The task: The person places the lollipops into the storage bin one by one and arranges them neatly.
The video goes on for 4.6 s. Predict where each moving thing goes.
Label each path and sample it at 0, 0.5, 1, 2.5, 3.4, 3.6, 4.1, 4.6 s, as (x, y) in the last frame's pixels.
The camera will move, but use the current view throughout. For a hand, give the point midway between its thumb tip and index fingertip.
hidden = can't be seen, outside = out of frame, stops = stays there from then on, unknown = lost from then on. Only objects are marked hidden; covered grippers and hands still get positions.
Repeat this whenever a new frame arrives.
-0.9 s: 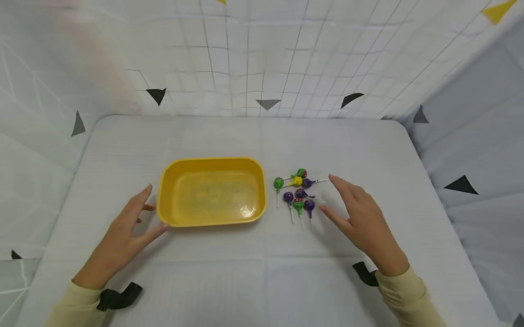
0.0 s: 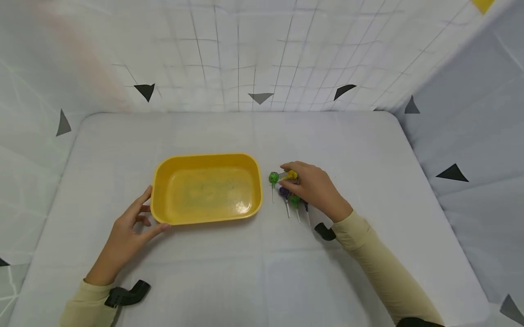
green lollipop: (273, 181) (273, 181) (271, 181) (264, 167) (238, 166) (231, 167) (218, 167) (200, 171)
right hand: (286, 177) (276, 177) (275, 179) (267, 166) (241, 166) (235, 166) (222, 167) (204, 171)

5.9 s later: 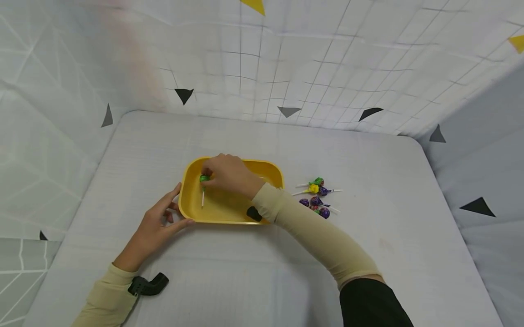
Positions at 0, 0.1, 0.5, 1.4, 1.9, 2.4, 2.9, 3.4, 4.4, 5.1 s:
right hand: (207, 182) (206, 182) (202, 183) (200, 184) (201, 185) (202, 182) (212, 173) (235, 164) (275, 163) (297, 167)

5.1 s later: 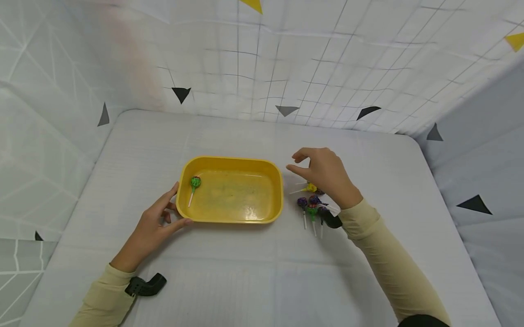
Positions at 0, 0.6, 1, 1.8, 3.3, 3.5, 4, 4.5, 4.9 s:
green and red lollipop: (315, 180) (315, 180) (315, 180) (315, 180) (298, 183) (298, 183) (298, 182) (297, 180) (297, 177)
right hand: (295, 166) (311, 170) (320, 173) (322, 180) (303, 182) (303, 181) (303, 180) (302, 178) (302, 175)

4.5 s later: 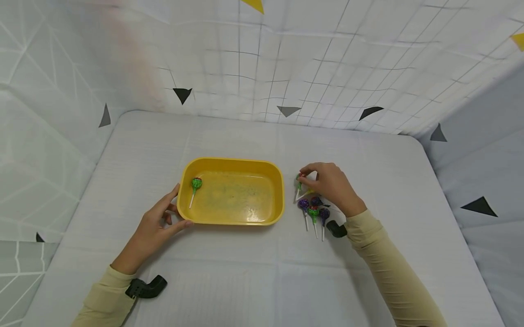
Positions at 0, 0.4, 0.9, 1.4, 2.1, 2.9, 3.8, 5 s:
green and red lollipop: (299, 181) (299, 178) (298, 175) (296, 173) (291, 171) (284, 170) (273, 170) (260, 172)
right hand: (304, 179) (304, 176) (303, 174) (301, 172) (295, 170) (288, 168) (277, 169) (262, 172)

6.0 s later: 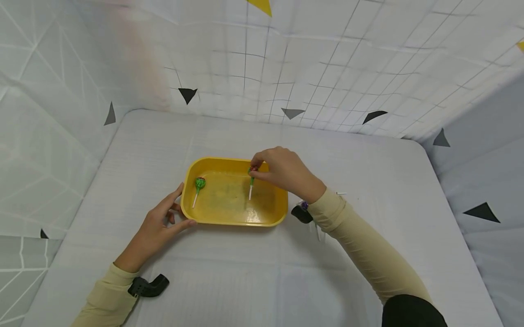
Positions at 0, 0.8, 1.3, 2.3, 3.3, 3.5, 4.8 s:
green and red lollipop: (253, 174) (244, 174) (234, 176) (224, 182) (215, 184) (213, 185) (209, 184)
right hand: (256, 174) (246, 174) (237, 177) (225, 183) (217, 184) (215, 183) (212, 184)

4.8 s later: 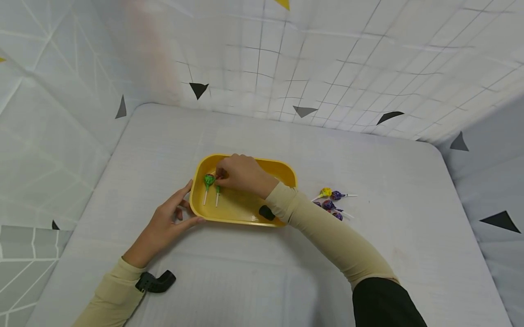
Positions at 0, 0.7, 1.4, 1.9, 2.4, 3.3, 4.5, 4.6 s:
right hand: (221, 182) (222, 181) (226, 180) (238, 173) (251, 170) (276, 170) (303, 184) (307, 185)

